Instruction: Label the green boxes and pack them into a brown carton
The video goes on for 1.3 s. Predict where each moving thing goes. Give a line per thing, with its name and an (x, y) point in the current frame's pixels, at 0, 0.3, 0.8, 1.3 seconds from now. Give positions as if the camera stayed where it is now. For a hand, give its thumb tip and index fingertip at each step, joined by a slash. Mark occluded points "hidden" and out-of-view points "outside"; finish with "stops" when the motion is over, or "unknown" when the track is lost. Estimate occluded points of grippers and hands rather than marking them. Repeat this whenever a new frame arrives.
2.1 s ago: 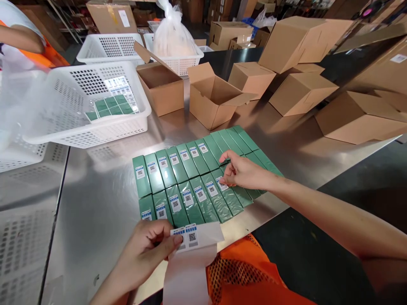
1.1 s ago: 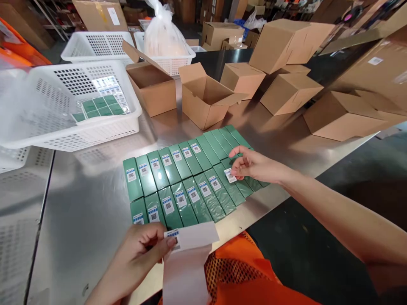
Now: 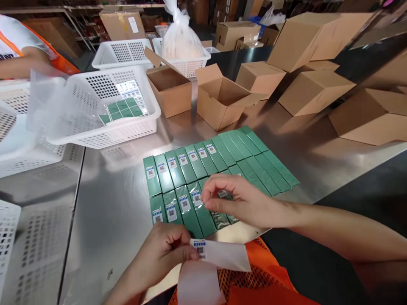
short label backing sheet: (207, 267) (204, 264) (210, 274) (211, 271)
QR label: (200, 249) (195, 240) (222, 143) (221, 146)
left hand: (200, 246)/(186, 258) (200, 246)/(183, 258) (191, 246)/(183, 259) (190, 245)/(183, 259)
right hand: (203, 208)/(204, 209) (197, 244)/(199, 243) (219, 142)/(223, 132) (218, 147)/(221, 133)

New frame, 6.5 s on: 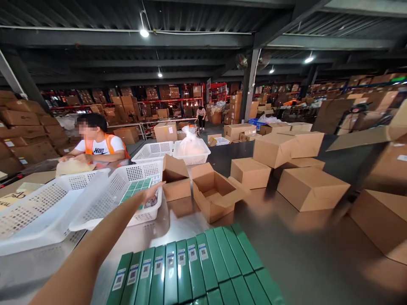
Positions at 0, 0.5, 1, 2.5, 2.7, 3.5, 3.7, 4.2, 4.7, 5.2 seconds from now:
QR label: hidden hidden hidden hidden hidden outside outside outside (231, 289) outside

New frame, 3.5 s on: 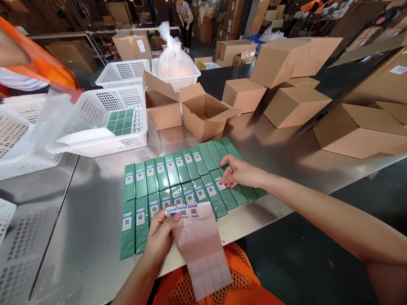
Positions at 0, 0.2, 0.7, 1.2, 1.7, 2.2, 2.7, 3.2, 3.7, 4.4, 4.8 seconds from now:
large sheet of QR labels: (200, 246) (201, 243) (203, 241) (204, 239) (204, 238) (203, 242) (204, 240) (205, 242) (206, 250) (209, 246) (208, 245)
QR label: (193, 210) (197, 206) (200, 204) (227, 166) (230, 179) stops
QR label: (182, 212) (187, 208) (191, 205) (192, 205) (193, 208) (192, 202) (241, 174) stops
QR label: (172, 213) (177, 209) (181, 207) (182, 207) (183, 208) (182, 205) (181, 206) (181, 206) (189, 220) (248, 169) (247, 170)
left hand: (180, 212)/(181, 211) (183, 211)/(186, 217) (189, 206)/(191, 219) (190, 205)/(189, 219) (191, 206)/(189, 221) (189, 204)/(188, 220) (186, 205)/(186, 222) (185, 206)/(184, 223) unknown
right hand: (216, 184)/(221, 167) (217, 183)/(221, 168) (220, 178)/(217, 176) (226, 168)/(229, 166) (227, 177)/(232, 165) (195, 205)/(195, 203) (239, 172)/(241, 157) (235, 175)/(238, 161) (197, 217)/(195, 229) (247, 172)/(250, 158) (237, 174)/(241, 162)

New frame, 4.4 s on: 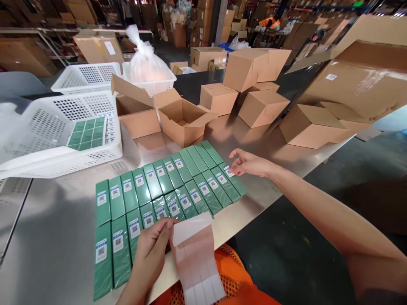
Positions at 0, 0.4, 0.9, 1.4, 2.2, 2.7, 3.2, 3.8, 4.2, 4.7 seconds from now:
large sheet of QR labels: (196, 258) (195, 257) (190, 241) (185, 236) (186, 235) (187, 237) stops
QR label: hidden hidden hidden (194, 206) (189, 160) (188, 159) (182, 161) stops
QR label: hidden hidden hidden (178, 212) (178, 205) (183, 181) (188, 157) (195, 156) (191, 156) (191, 156)
QR label: hidden hidden hidden (173, 215) (175, 209) (175, 209) (175, 209) (175, 208) (175, 208) (206, 143)
left hand: (172, 220)/(179, 227) (166, 216)/(174, 221) (173, 227)/(174, 219) (170, 220)/(171, 221) (172, 217)/(173, 224) unknown
right hand: (228, 173)/(230, 159) (218, 177)/(221, 164) (204, 203)/(189, 214) (196, 205)/(188, 198) (185, 160)/(185, 148) (187, 161)/(188, 148) (192, 158)/(195, 158) (194, 155)/(194, 142) (178, 203)/(175, 193) (201, 144)/(207, 137)

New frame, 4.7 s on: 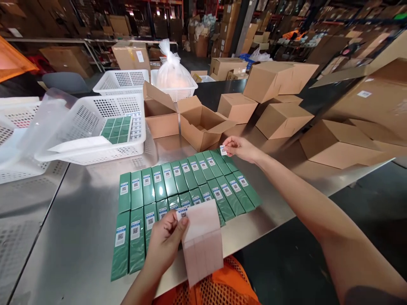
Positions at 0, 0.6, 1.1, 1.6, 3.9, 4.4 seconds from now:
large sheet of QR labels: (202, 240) (202, 239) (202, 249) (202, 244) outside hidden
bunch of four green boxes: (237, 193) (237, 193) (237, 193) (237, 193) (237, 193) (249, 195)
rows of green boxes: (173, 194) (173, 194) (173, 194) (173, 194) (173, 194) (176, 202)
QR label: hidden hidden hidden hidden (217, 193) (205, 199)
QR label: (224, 150) (219, 159) (219, 158) (219, 158) hidden (219, 159)
QR label: (182, 213) (184, 213) (186, 222) (229, 154) (227, 157) (225, 157)
left hand: (187, 216)/(183, 228) (187, 216)/(182, 229) (183, 217)/(184, 230) (183, 215)/(182, 230) outside (104, 209)/(121, 195)
right hand: (219, 150)/(225, 144) (210, 163)/(213, 151) (197, 221)/(195, 233) (223, 155)/(228, 144) (235, 158)/(233, 154) (238, 164)/(230, 157)

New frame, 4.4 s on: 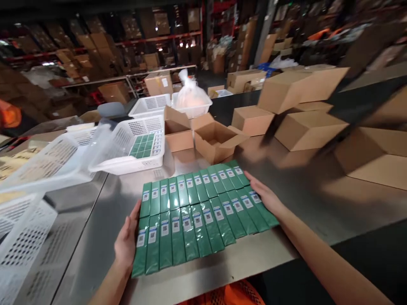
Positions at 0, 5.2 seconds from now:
bunch of four green boxes: (254, 210) (332, 140)
rows of green boxes: (188, 212) (181, 196)
right hand: (250, 178)/(244, 171) (335, 130)/(358, 107)

